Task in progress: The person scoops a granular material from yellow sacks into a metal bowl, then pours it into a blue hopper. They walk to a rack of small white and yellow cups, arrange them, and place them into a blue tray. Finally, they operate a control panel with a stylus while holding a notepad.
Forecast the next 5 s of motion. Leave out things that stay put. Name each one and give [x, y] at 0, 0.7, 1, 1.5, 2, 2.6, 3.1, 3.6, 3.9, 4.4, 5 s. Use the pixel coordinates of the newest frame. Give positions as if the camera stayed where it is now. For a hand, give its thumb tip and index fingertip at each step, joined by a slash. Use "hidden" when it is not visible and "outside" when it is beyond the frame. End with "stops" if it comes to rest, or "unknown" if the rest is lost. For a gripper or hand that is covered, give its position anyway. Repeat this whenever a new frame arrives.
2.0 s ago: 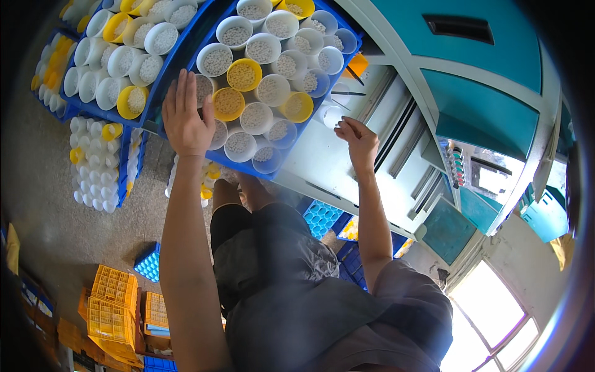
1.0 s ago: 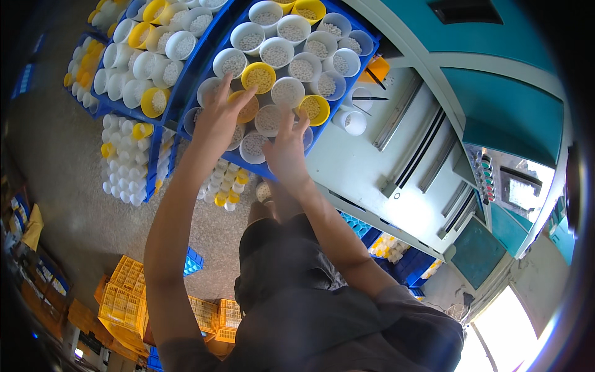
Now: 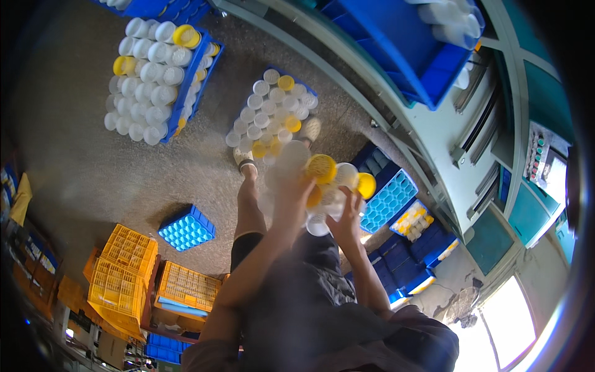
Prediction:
bunch of white and yellow cups: [314, 189] [262, 139] stops
bunch of white and yellow cups: [449, 20] [449, 20] [449, 20] [449, 20] [449, 20] outside [439, 103] [282, 139] [287, 98] [283, 98] [281, 99]
left hand: [304, 196]/[314, 176] [243, 148]/[253, 131] [252, 145]/[259, 132] [250, 145]/[255, 135] [273, 135]/[276, 123] outside [418, 127]/[453, 100] [269, 147]/[281, 129] [274, 104]/[284, 90] [268, 111]/[274, 89] [236, 203]/[230, 196]
right hand: [329, 214]/[341, 185] [270, 163]/[281, 142] [278, 165]/[286, 148] [303, 174]/[311, 158] [311, 200]/[310, 192] [433, 12]/outside [447, 154]/[478, 125] [294, 163]/[306, 139] [297, 122]/[306, 104] [296, 117]/[303, 98] [295, 130]/[301, 112]

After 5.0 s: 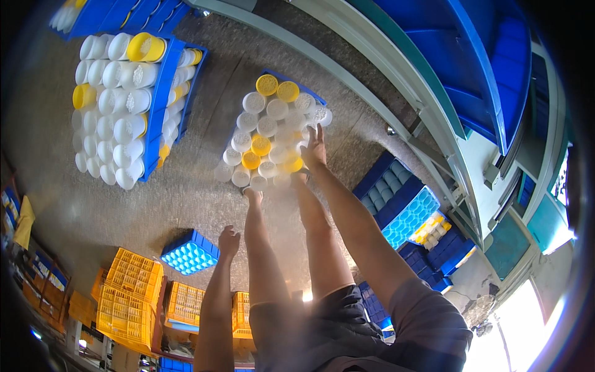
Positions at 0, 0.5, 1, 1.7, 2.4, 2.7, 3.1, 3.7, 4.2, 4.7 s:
bunch of white and yellow cups: hidden hidden hidden hidden hidden [97, 162] [112, 149] [101, 145] stops
left hand: [239, 234]/[232, 226] [243, 254]/[236, 245] [178, 243]/[178, 233] unknown
right hand: [302, 147]/[308, 126] [306, 218]/[315, 205] [198, 237]/[215, 227] unknown

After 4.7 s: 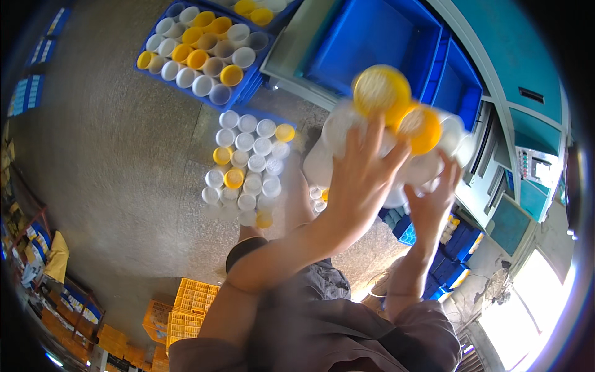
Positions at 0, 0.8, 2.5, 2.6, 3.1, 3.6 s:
bunch of white and yellow cups: [390, 138] [254, 143] [271, 148] stops
left hand: [380, 157]/[397, 135] [230, 151]/[236, 128] [341, 218]/[339, 215] [362, 219]/[360, 213] [340, 208]/[336, 205] [363, 202]/[359, 199]
right hand: [406, 176]/[434, 142] [274, 164]/[276, 139] [483, 169]/[485, 169] [498, 160]/[500, 159] [512, 157]/[515, 155] [524, 158]/[529, 155]

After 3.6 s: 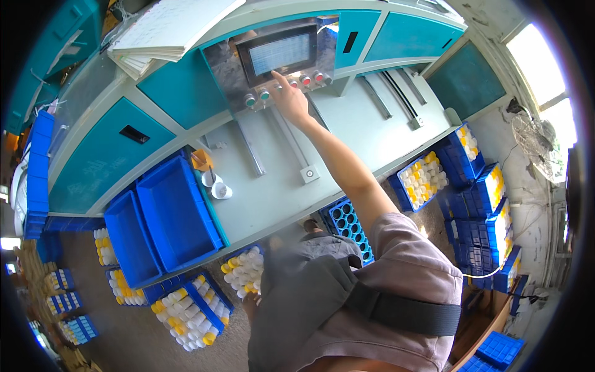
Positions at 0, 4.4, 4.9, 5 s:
left hand: [250, 292]/[252, 290] [341, 259]/[341, 259] [347, 248]/[348, 248] [334, 249]/[335, 248]

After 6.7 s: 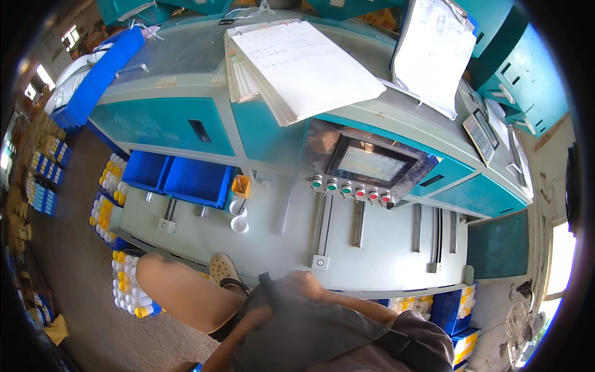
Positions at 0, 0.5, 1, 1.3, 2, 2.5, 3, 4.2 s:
white notepad: [305, 69] [305, 69] [305, 69] [305, 69] [305, 69] [305, 69] [311, 69] [184, 255]
green and yellow stylus pens: hidden hidden hidden hidden [251, 293] [330, 235] [357, 234] [275, 253]
left hand: [274, 311]/[277, 312] [276, 307]/[279, 308] [276, 316]/[274, 316] [278, 310]/[278, 308] [258, 295]/[252, 289] [294, 247]/[283, 221] [297, 89]/[294, 85] [209, 310]/[203, 301]
right hand: [290, 284]/[285, 282] [290, 276]/[289, 273] [292, 277]/[293, 274] [292, 276]/[293, 275] [302, 290]/[292, 279] [310, 250]/[308, 253] [350, 243]/[345, 253] [261, 268]/[260, 266]

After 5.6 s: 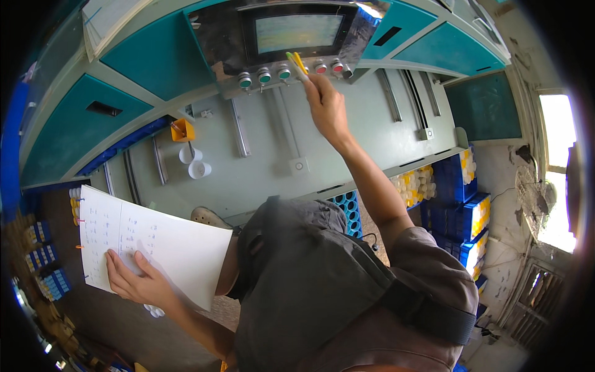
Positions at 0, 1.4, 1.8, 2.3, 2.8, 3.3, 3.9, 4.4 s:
green and yellow stylus pens: [299, 67] [299, 61] [317, 52] [339, 41] [332, 72] [293, 59] [283, 53] [287, 48]
right hand: [307, 82]/[308, 78] [306, 75]/[307, 74] [322, 67]/[321, 66] [344, 54]/[342, 52] [346, 71]/[326, 59] [293, 67]/[294, 52] [283, 69]/[283, 49] [288, 66]/[289, 50]

